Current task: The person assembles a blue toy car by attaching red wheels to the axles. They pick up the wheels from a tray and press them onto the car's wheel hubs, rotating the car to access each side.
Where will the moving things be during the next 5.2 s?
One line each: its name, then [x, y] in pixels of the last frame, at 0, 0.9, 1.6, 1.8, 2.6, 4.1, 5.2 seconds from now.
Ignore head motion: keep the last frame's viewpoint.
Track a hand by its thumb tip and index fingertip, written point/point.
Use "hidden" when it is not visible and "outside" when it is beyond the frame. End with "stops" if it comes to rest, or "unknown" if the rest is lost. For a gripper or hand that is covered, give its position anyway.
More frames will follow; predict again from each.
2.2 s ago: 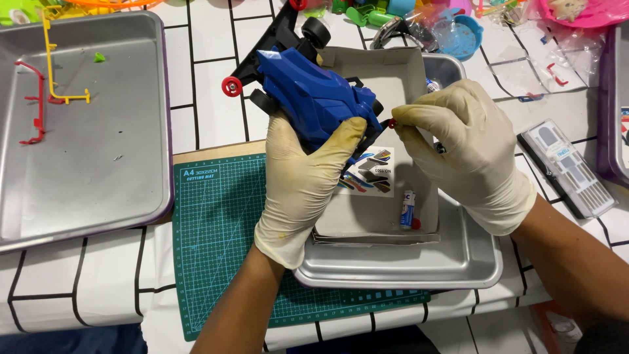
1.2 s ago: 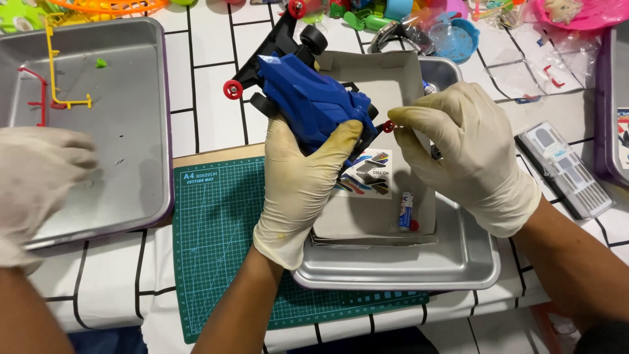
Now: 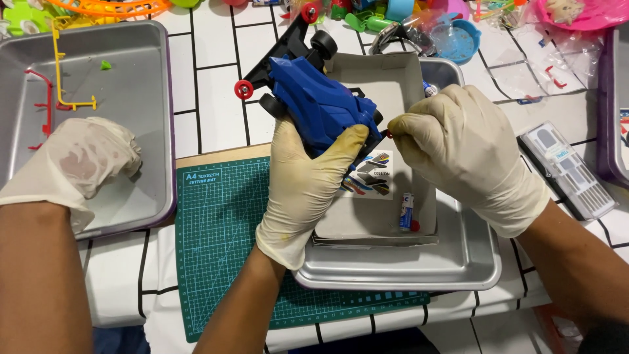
blue toy car: [318, 102] [329, 109] [344, 110] [337, 113] [336, 110] [294, 95] [297, 94]
left hand: [361, 126]/[333, 98] [370, 133]/[352, 104] [362, 121]/[354, 91] [351, 114]/[340, 84] [353, 119]/[330, 72] [338, 94]/[271, 57] [322, 101]/[285, 59]
right hand: [395, 118]/[398, 116] [365, 162]/[371, 112] [373, 168]/[391, 124] [367, 171]/[380, 124] [366, 155]/[386, 124] [383, 225]/[363, 229] [356, 170]/[352, 183]

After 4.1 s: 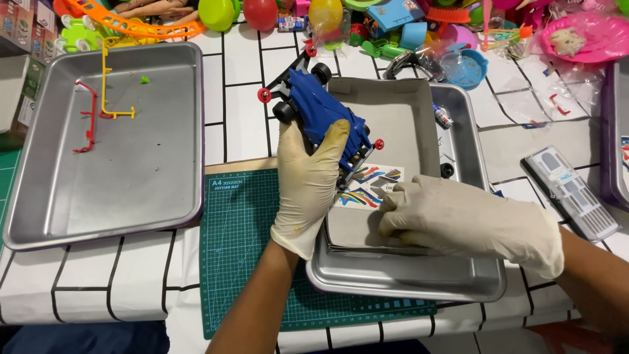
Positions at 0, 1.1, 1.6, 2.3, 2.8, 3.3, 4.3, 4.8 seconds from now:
left hand: [359, 115]/[300, 81] [344, 120]/[313, 83] [340, 119]/[310, 86] [339, 120]/[296, 82] [342, 107]/[321, 88] [344, 121]/[325, 104] [344, 120]/[311, 85] [356, 121]/[318, 89]
right hand: [394, 236]/[375, 239] [371, 184]/[366, 196] [412, 180]/[392, 174] [395, 232]/[378, 236] [379, 219]/[379, 221] [401, 195]/[386, 204] [430, 204]/[437, 218] [420, 226]/[434, 219]

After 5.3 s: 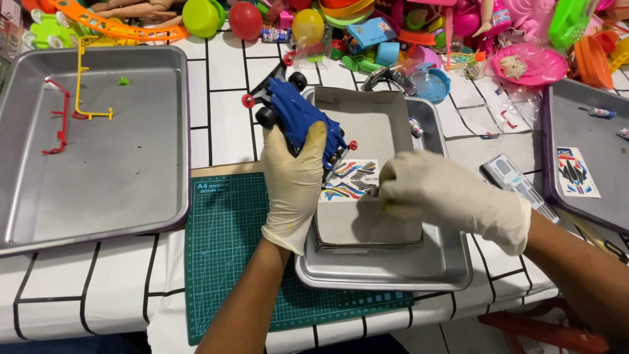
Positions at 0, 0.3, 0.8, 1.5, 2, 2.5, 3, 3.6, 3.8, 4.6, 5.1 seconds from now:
left hand: [321, 122]/[290, 99] [310, 112]/[283, 99] [317, 115]/[288, 98] [321, 116]/[286, 99] [324, 114]/[280, 99] [323, 112]/[280, 96] [329, 112]/[283, 98] [328, 109]/[279, 96] [327, 106]/[287, 95] [328, 112]/[299, 111] [311, 114]/[303, 111]
right hand: [380, 204]/[381, 196] [384, 129]/[389, 124] [393, 117]/[398, 108] [339, 174]/[331, 168] [332, 187]/[328, 177] [330, 185]/[330, 173] [334, 181]/[329, 174] [335, 180]/[329, 175] [335, 182]/[329, 167] [340, 181]/[347, 174] [339, 200]/[353, 171]

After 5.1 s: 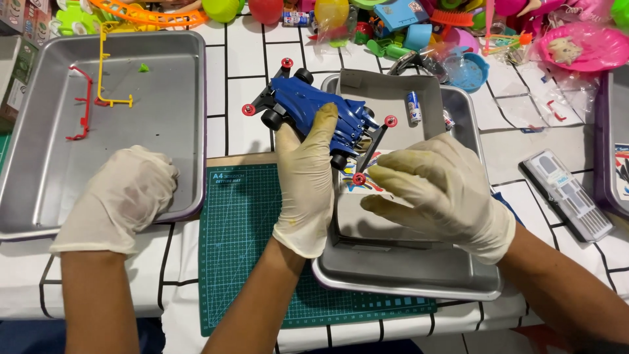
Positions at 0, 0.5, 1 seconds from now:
blue toy car: [317, 113] [309, 107] [308, 100]
small red wheel: [359, 179] [344, 178] [354, 163]
left hand: [329, 106]/[320, 102] [324, 110]/[307, 90] [348, 116]/[308, 87]
right hand: [357, 201]/[374, 170] [400, 196]/[401, 188] [396, 193]/[388, 181]

